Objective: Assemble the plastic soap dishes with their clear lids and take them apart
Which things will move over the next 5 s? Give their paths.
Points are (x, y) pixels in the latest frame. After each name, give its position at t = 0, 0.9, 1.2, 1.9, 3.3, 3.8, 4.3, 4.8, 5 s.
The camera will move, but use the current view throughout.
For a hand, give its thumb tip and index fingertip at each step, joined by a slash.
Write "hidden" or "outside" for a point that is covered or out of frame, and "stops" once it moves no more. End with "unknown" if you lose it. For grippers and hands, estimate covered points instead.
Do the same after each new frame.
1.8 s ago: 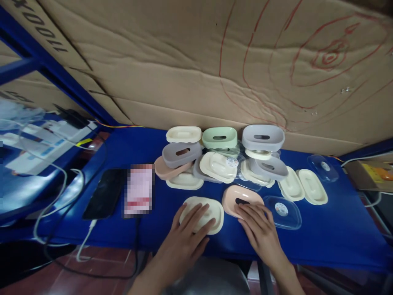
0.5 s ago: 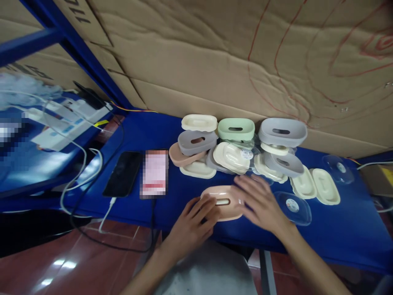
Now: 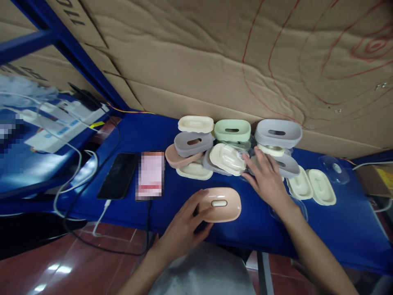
pink soap dish: (220, 204) (221, 199) (221, 201) (159, 149) (156, 135) stops
clear lid with sticker: (234, 157) (224, 197) (224, 198) (157, 144) (155, 131) stops
pink soap dish: (179, 159) (179, 159) (179, 159) (179, 159) (184, 167) (187, 182) (217, 200) stops
cream drip tray: (195, 171) (195, 171) (195, 171) (195, 171) (205, 187) (215, 204) hidden hidden hidden
left hand: (207, 219)/(216, 207) (212, 217)/(213, 194) (212, 218)/(213, 197) (167, 179)/(144, 161) (183, 183)/(184, 177) (185, 209)/(192, 196) (199, 224)/(214, 215) (206, 219)/(215, 215) (204, 217)/(213, 209)
right hand: (244, 175)/(242, 156) (241, 211)/(228, 204) (239, 213)/(228, 203) (239, 215)/(244, 197) (213, 205)/(209, 194) (231, 217)/(225, 206) (230, 220)/(232, 200) (240, 211)/(234, 195) (274, 212)/(274, 195)

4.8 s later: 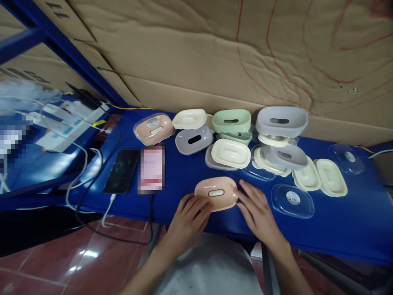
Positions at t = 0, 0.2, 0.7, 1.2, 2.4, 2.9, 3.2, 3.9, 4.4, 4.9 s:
pink soap dish: (216, 193) (215, 194) (233, 202) (232, 204) (221, 196) (220, 195) (220, 195) (220, 195) (220, 195) (194, 174)
clear lid with sticker: (292, 201) (293, 201) (238, 200) (232, 200) (220, 192) (219, 193) (219, 193) (219, 193) (219, 193) (191, 171)
gray soap dish: (193, 139) (193, 139) (193, 139) (193, 139) (190, 156) (188, 160) (184, 163) (271, 235) (280, 207) (257, 202)
cream drip tray: (231, 152) (231, 152) (231, 152) (231, 152) (231, 152) (232, 164) (240, 170) (287, 204) (292, 226) hidden
left hand: (206, 211)/(215, 207) (204, 209)/(212, 201) (220, 217)/(223, 200) (219, 217)/(224, 197) (186, 169)/(190, 163) (184, 174)/(188, 166) (182, 177)/(188, 169) (256, 250)/(262, 245) (266, 225)/(273, 219) (196, 197)/(207, 188)
right hand: (241, 203)/(234, 188) (277, 203)/(277, 186) (254, 219)/(254, 201) (237, 220)/(236, 207) (229, 215)/(224, 200) (246, 178)/(236, 166) (248, 184)/(243, 175) (286, 224)/(282, 213) (280, 226)/(280, 210) (260, 219)/(247, 208)

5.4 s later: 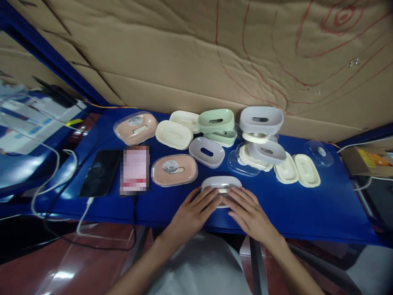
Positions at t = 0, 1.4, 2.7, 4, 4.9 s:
gray soap dish: (222, 190) (215, 197) (215, 170) (216, 160) (216, 160)
clear lid with sticker: (243, 163) (214, 195) (215, 167) (215, 157) (215, 157)
gray soap dish: (206, 152) (206, 152) (208, 202) (202, 194) (221, 201)
cream drip tray: (173, 134) (173, 134) (173, 134) (218, 219) hidden
left hand: (211, 209)/(221, 200) (204, 210)/(209, 190) (208, 228)/(214, 211) (185, 217)/(194, 205) (207, 215)/(216, 211)
right hand: (235, 207)/(224, 196) (227, 213)/(216, 212) (227, 195)/(212, 187) (241, 221)/(225, 213) (240, 215)/(235, 204)

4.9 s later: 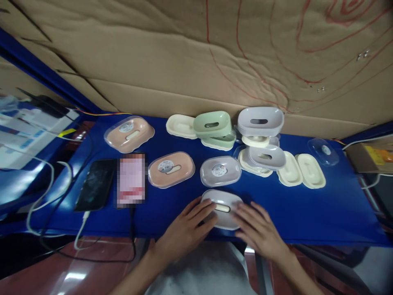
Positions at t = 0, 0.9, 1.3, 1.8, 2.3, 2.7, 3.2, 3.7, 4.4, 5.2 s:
gray soap dish: (222, 208) (220, 211) (222, 214) (206, 215) (184, 189) (178, 179) stops
clear lid with sticker: (323, 152) (324, 167) (225, 215) (204, 213) (183, 187) (177, 177) stops
gray soap dish: (266, 157) (266, 157) (266, 157) (266, 157) (266, 157) (266, 157) (266, 157) (266, 157) (296, 161) (224, 223)
cream drip tray: (254, 164) (254, 164) (254, 164) (254, 164) (254, 164) (254, 164) (254, 164) (254, 171) (214, 217) (199, 214)
clear lid with sticker: (252, 161) (252, 161) (252, 161) (252, 161) (252, 161) (255, 171) (259, 164) (277, 173) (250, 184) (250, 184)
left hand: (208, 224)/(217, 220) (207, 227)/(209, 200) (210, 233)/(210, 197) (194, 229)/(196, 201) (177, 204)/(168, 180) (190, 214)/(194, 202) (226, 232)/(233, 224) (253, 194)/(261, 180) (210, 236)/(221, 227) (190, 233)/(199, 220)
right hand: (243, 223)/(236, 211) (326, 189)/(341, 176) (239, 234)/(234, 218) (221, 226)/(210, 216) (247, 191)/(248, 173) (256, 191)/(260, 174) (262, 182)/(267, 166) (281, 172)/(281, 162) (289, 167)/(293, 151) (247, 225)/(236, 214)

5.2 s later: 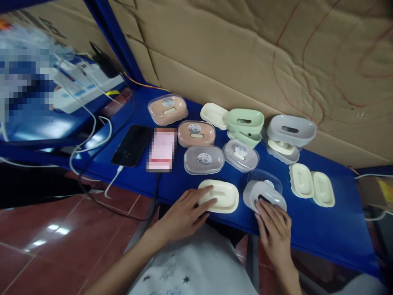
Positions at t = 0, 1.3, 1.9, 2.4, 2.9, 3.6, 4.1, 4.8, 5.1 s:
gray soap dish: (264, 199) hidden hidden (234, 191) (235, 190) (232, 194) (231, 191) (234, 195) (233, 200)
cream drip tray: (219, 196) hidden hidden (225, 205) (232, 202) (230, 207) hidden hidden hidden
clear lid with sticker: (265, 179) (265, 179) (265, 179) (265, 179) (266, 183) (264, 194) (272, 190) (251, 204) (237, 198)

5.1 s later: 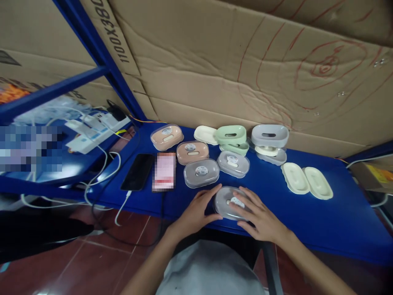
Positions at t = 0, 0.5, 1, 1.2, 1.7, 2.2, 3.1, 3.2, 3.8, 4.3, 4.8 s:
gray soap dish: (232, 203) (233, 204) (266, 186) (264, 183) stops
clear lid with sticker: (236, 202) (236, 203) (267, 184) (266, 181) stops
cream drip tray: (206, 134) (206, 134) (206, 134) (209, 135) (213, 131) (210, 159) (219, 199) (219, 199) (219, 199) (219, 199) hidden
green soap dish: (231, 134) (231, 134) (231, 134) (231, 134) (231, 134) (238, 141) (236, 195) (236, 196) (236, 196) (238, 192) (227, 198)
left hand: (221, 216)/(221, 186) (220, 216)/(228, 197) (197, 147)/(201, 141) (210, 142)/(214, 130) (212, 133)/(212, 135) (218, 172)/(221, 172) (161, 183)/(156, 175) (159, 184)/(157, 178) (158, 183)/(157, 169) (206, 206)/(209, 209) (221, 215)/(220, 196)
right hand: (239, 221)/(228, 206) (234, 220)/(228, 203) (267, 199)/(272, 181) (259, 197)/(265, 180) (256, 177)/(251, 163) (245, 157)/(243, 146) (239, 215)/(235, 208) (239, 215)/(235, 207) (239, 214)/(235, 207) (243, 209)/(239, 200) (234, 214)/(228, 205)

